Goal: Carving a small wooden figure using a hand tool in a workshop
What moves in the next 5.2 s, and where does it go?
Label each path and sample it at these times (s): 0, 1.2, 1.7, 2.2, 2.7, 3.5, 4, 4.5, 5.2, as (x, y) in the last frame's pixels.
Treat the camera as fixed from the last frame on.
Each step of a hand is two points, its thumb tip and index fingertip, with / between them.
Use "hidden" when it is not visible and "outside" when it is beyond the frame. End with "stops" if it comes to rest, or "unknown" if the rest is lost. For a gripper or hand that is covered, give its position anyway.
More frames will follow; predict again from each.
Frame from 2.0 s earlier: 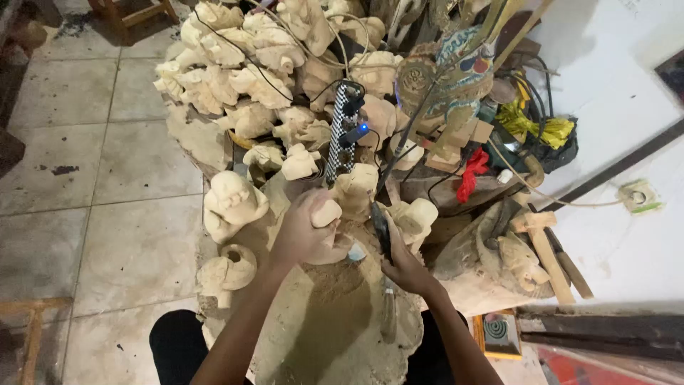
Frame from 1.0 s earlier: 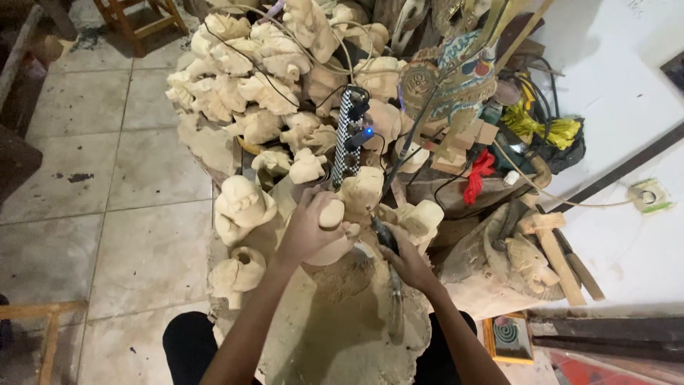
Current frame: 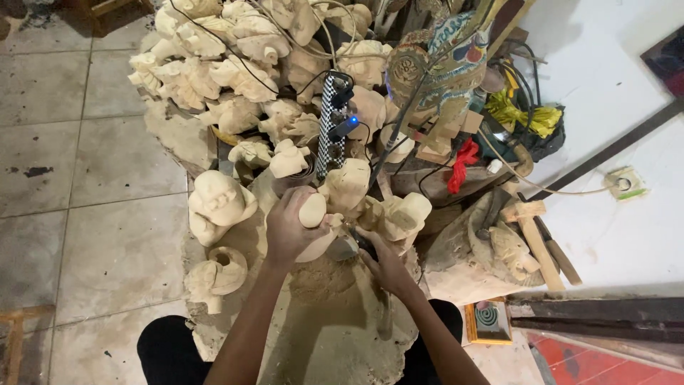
black handheld rotary carving tool: (368, 247) (362, 247) (357, 250) (356, 252) (357, 254) (360, 253) (361, 258) (359, 264) (362, 247)
left hand: (326, 219)/(312, 191) (327, 218)/(314, 192) (322, 219)/(310, 194) (324, 225)/(309, 197) (322, 224)/(309, 196) (323, 226)/(311, 199) (323, 225)/(310, 198) (319, 228)/(309, 202) (291, 215)/(275, 199)
right hand: (356, 253)/(353, 233) (356, 260)/(355, 245) (355, 261)/(352, 246) (353, 256)/(349, 241) (352, 264)/(349, 248) (351, 258)/(350, 245) (354, 262)/(351, 250) (350, 267)/(348, 263) (355, 255)/(355, 232)

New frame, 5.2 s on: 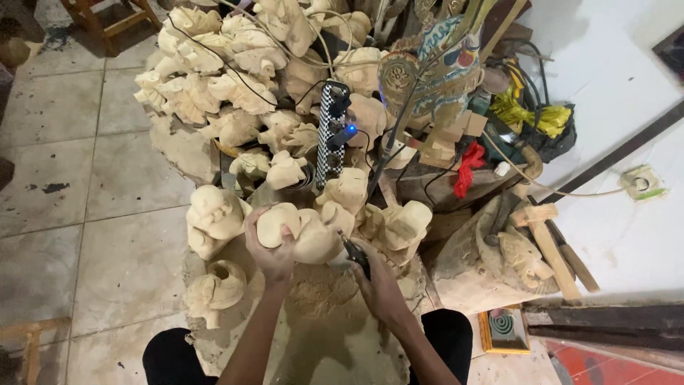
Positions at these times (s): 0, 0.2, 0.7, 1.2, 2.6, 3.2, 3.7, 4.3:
left hand: (284, 226)/(268, 210) (292, 233)/(273, 217) (301, 236)/(281, 219) (315, 237)/(285, 208) (299, 242)/(292, 221) (296, 243)/(290, 219) (298, 244)/(290, 218) (301, 240)/(295, 218)
right hand: (350, 265)/(351, 241) (347, 263)/(344, 248) (347, 266)/(346, 248) (352, 266)/(349, 246) (348, 264)/(348, 247) (342, 265)/(343, 249) (339, 265)/(338, 253) (336, 263)/(338, 252)

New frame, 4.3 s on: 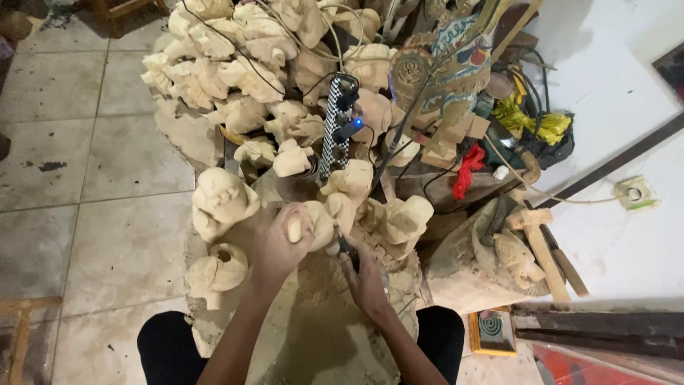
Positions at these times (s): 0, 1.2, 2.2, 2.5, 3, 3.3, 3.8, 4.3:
black handheld rotary carving tool: (349, 252) (361, 225) (358, 242) (354, 247) (352, 237) (349, 222) (354, 229) (367, 224)
left hand: (307, 228)/(302, 206) (306, 231)/(302, 209) (308, 232)/(303, 210) (305, 233)/(301, 209) (308, 235)/(303, 210) (310, 229)/(306, 208) (313, 231)/(311, 210) (321, 244)/(320, 215)
right hand: (338, 254)/(341, 243) (355, 228)/(354, 217) (347, 245)/(349, 238) (345, 247)/(344, 244) (345, 242)/(343, 241) (345, 227)/(342, 220) (349, 237)/(339, 226) (356, 228)/(348, 216)

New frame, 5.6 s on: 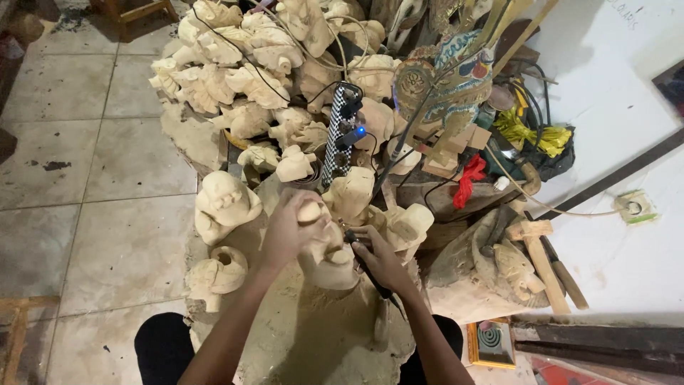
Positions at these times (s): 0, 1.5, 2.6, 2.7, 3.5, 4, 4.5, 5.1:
pale wooden seated figure: (324, 246) (317, 237) stops
black handheld rotary carving tool: (366, 260) (356, 252) (350, 261) (356, 258) (356, 248) (358, 251) (353, 251) (351, 251)
right hand: (355, 243)/(350, 231) (347, 252)/(348, 238) (341, 260)/(340, 247) (343, 256)/(345, 243) (346, 251)/(345, 240) (343, 250)/(345, 238) (344, 253)/(341, 243) (336, 254)/(337, 243)

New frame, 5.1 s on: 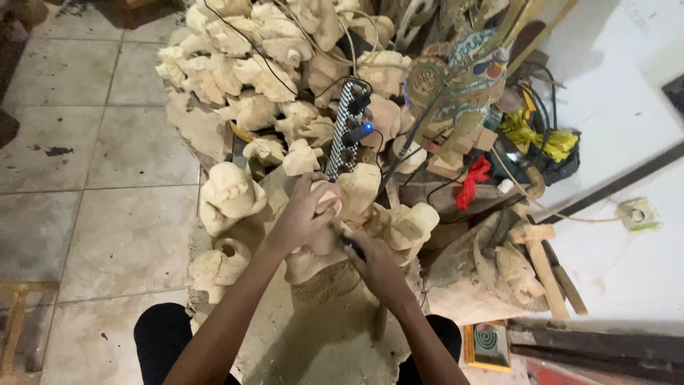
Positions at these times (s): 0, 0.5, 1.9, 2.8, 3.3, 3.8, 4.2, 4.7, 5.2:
black handheld rotary carving tool: (355, 248) (355, 247) (363, 225) (362, 223) (363, 225) (360, 231) (360, 234) (350, 238) (354, 241)
left hand: (337, 208)/(334, 195) (331, 207)/(334, 182) (320, 198)/(326, 181) (322, 194)/(328, 177) (321, 193)/(327, 176) (329, 194)/(332, 176) (321, 199)/(328, 178) (328, 199)/(331, 179) (330, 197)/(332, 179)
right hand: (340, 251)/(341, 240) (344, 246)/(344, 235) (348, 228)/(337, 220) (347, 225)/(336, 218) (347, 231)/(338, 220) (342, 239)/(331, 231) (345, 238)/(333, 225) (341, 237)/(334, 224) (344, 239)/(339, 227)

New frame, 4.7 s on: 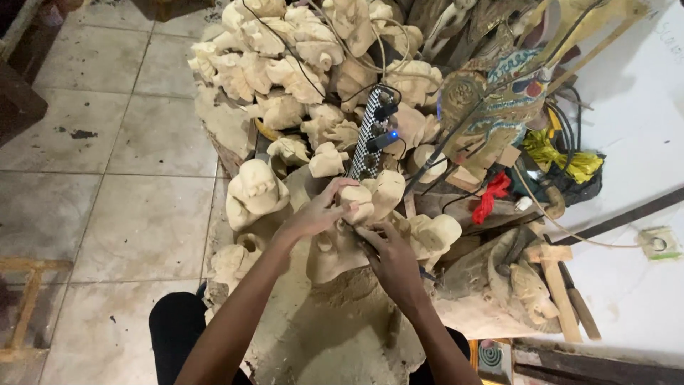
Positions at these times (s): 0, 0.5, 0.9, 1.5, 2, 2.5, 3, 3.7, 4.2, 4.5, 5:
black handheld rotary carving tool: (373, 245) (377, 249) (375, 251) (378, 254) (390, 232) (386, 239) (383, 239) (381, 236) (380, 237) (384, 237) (377, 239)
left hand: (357, 204)/(360, 184) (357, 203)/(359, 184) (358, 196)/(357, 180) (341, 197)/(350, 173) (354, 239)/(348, 177) (359, 229)/(350, 183) (356, 227)/(348, 183) (350, 229)/(347, 184) stops
right hand: (364, 243)/(358, 230) (367, 245)/(363, 233) (367, 249)/(360, 235) (369, 255)/(366, 240) (381, 234)/(385, 218) (377, 235)/(378, 224) (375, 234)/(375, 226) (375, 232)/(373, 225) (372, 236)/(372, 227) (375, 232)/(375, 222) (367, 237)/(367, 228)

